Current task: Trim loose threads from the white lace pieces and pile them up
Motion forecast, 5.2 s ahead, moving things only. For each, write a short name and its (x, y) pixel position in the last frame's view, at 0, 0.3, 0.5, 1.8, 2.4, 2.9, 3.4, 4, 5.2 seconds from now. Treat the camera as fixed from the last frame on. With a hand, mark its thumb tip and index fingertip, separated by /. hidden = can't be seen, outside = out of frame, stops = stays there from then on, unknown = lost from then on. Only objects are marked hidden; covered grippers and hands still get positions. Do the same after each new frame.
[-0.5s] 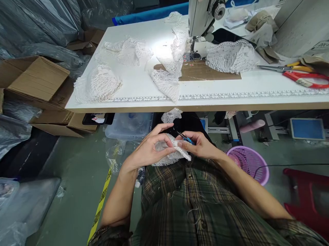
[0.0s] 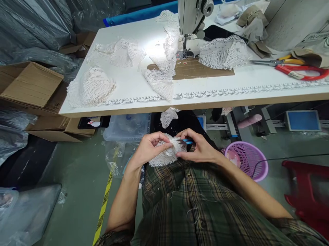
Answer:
blue thread snips: (186, 141) (187, 143) (189, 143) (192, 141) (190, 144) (192, 139) (222, 100) (255, 68) (266, 72)
white lace piece: (166, 148) (167, 149) (170, 150) (167, 147) (168, 148) (169, 146) (185, 123) (203, 73) (203, 65)
white lace piece: (175, 146) (176, 147) (178, 149) (174, 145) (176, 146) (177, 145) (197, 119) (214, 56) (212, 53)
left hand: (173, 146)/(169, 146) (174, 148)/(170, 147) (172, 148)/(168, 147) (170, 144)/(165, 143) (172, 144)/(162, 136) (171, 143)/(167, 129) (189, 110)/(189, 100) (196, 82)/(200, 77) (193, 75)/(202, 73)
right hand: (178, 154)/(182, 142) (179, 147)/(180, 147) (179, 145)/(181, 149) (179, 146)/(182, 145) (180, 147)/(182, 143) (181, 143)/(180, 138) (207, 106)/(209, 111) (250, 68)/(250, 63) (221, 79)/(212, 76)

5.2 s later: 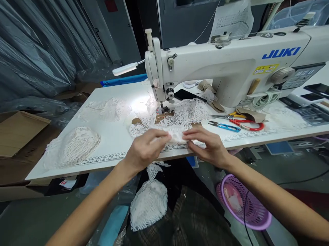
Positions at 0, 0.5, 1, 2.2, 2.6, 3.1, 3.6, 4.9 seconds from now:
white lace piece: (174, 133) (168, 133) (163, 132) (163, 132) (163, 132) (163, 133) (162, 137) (170, 186)
white lace piece: (178, 125) (173, 124) (167, 124) (167, 126) (167, 126) (168, 126) (167, 128) (175, 173)
left hand: (167, 142)/(174, 140) (156, 139)/(163, 138) (155, 148)/(164, 144) (159, 154)/(162, 147) (159, 154)/(163, 147) (161, 156)/(163, 147) (162, 160)/(164, 149) (172, 190)/(170, 193)
right hand: (189, 142)/(182, 141) (181, 142)/(172, 137) (182, 145)/(173, 142) (182, 146)/(173, 143) (182, 146)/(173, 143) (181, 144)/(172, 144) (182, 144)/(172, 144) (180, 197)/(168, 186)

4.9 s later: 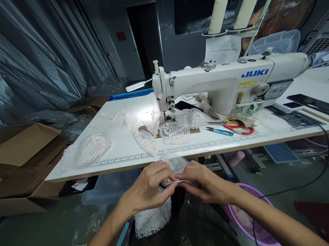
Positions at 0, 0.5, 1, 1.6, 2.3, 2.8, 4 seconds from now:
blue thread snips: (221, 131) (221, 131) (221, 131) (221, 131) (221, 131) (221, 131) (174, 175)
white lace piece: (174, 174) (177, 149) (161, 221) (151, 219) (155, 207) (155, 213) (155, 213)
white lace piece: (177, 167) (214, 148) (170, 215) (158, 217) (159, 206) (156, 211) (156, 211)
white lace piece: (157, 170) (157, 170) (157, 170) (157, 170) (157, 170) (157, 170) (160, 180)
left hand: (175, 182)/(174, 185) (175, 161)/(178, 159) (165, 207)/(161, 211) (146, 215)/(145, 202) (155, 192)/(154, 185) (161, 178)/(152, 166) (159, 182)/(160, 178)
right hand: (183, 189)/(172, 181) (227, 136)/(218, 134) (164, 198)/(166, 212) (159, 206)/(161, 210) (170, 195)/(168, 190) (200, 154)/(195, 148) (160, 182)/(166, 181)

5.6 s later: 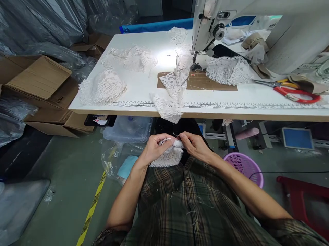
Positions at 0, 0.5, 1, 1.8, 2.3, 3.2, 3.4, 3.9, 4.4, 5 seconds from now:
blue thread snips: hidden (192, 134) (187, 125) (200, 155) (194, 150) (185, 143) (187, 139) (191, 139) (192, 131) (185, 147)
white lace piece: (170, 149) (171, 148) (167, 153) (170, 155) (167, 151) (167, 153) (168, 152) (162, 153) (174, 161) (166, 157)
white lace piece: (168, 107) (168, 107) (167, 109) (188, 164) (180, 158) (175, 152) (175, 148) (175, 150) (180, 138) (178, 157)
left hand: (176, 142)/(177, 142) (175, 141)/(175, 141) (171, 146)/(172, 149) (184, 152)/(182, 153) (179, 149)/(181, 147) (176, 143)/(177, 142) (174, 144)/(173, 135) (155, 150)/(151, 134) (176, 160)/(176, 152) (175, 157)/(169, 156)
right hand: (179, 136)/(180, 145) (183, 132)/(180, 129) (177, 125)/(181, 133) (189, 156)/(197, 163) (179, 142)/(182, 150) (179, 148)/(178, 146) (178, 145)/(179, 145) (183, 143)/(185, 146) (182, 136)/(183, 135) (175, 153)/(172, 154)

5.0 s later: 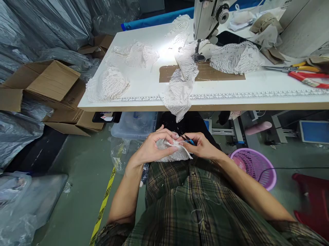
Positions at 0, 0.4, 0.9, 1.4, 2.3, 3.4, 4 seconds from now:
blue thread snips: (188, 140) (192, 141) (191, 146) (191, 144) (192, 137) (184, 150) (190, 144)
white lace piece: (170, 150) (169, 148) (168, 148) (168, 148) (171, 148) (159, 147) hidden
white lace piece: (181, 150) (176, 146) (174, 146) (175, 146) (177, 148) (163, 145) hidden
white lace piece: (177, 98) (177, 98) (177, 98) (177, 98) (177, 98) (171, 161) (177, 155)
left hand: (178, 150)/(173, 149) (175, 144)/(170, 143) (172, 146)/(166, 143) (172, 145)/(166, 136) (167, 153)/(167, 143) (170, 175)/(177, 179) (179, 146)/(173, 146)
right hand: (179, 146)/(176, 148) (181, 145)/(181, 139) (180, 152)/(180, 147) (180, 147)/(183, 148) (183, 144)/(182, 140) (171, 152)/(172, 157) (181, 149)/(182, 152)

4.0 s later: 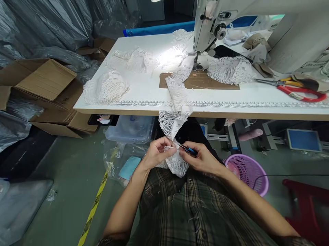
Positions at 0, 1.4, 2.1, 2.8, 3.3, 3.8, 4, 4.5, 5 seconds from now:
blue thread snips: (188, 150) (190, 138) (191, 157) hidden hidden (194, 141) (196, 139) (200, 131) (186, 140)
white lace piece: (176, 161) (166, 155) (164, 161) (166, 159) (165, 158) (166, 157) (166, 156) (170, 157) (172, 159)
white lace piece: (174, 116) (174, 116) (172, 156) (175, 154) (172, 154) (177, 153) (181, 152) (189, 135) (178, 146)
left hand: (177, 152)/(171, 151) (172, 130)/(167, 127) (176, 149)/(179, 142) (176, 149)/(177, 149) (175, 149)/(174, 153) (174, 153)/(170, 136) (167, 155)/(165, 144) (175, 155)/(174, 139) (181, 156)/(178, 156)
right hand: (179, 154)/(180, 157) (181, 136)/(183, 144) (182, 160)/(178, 159) (178, 140)/(177, 149) (176, 145)/(180, 154) (182, 146)/(182, 147) (187, 143)/(187, 145) (190, 133)/(191, 135) (177, 141)/(175, 142)

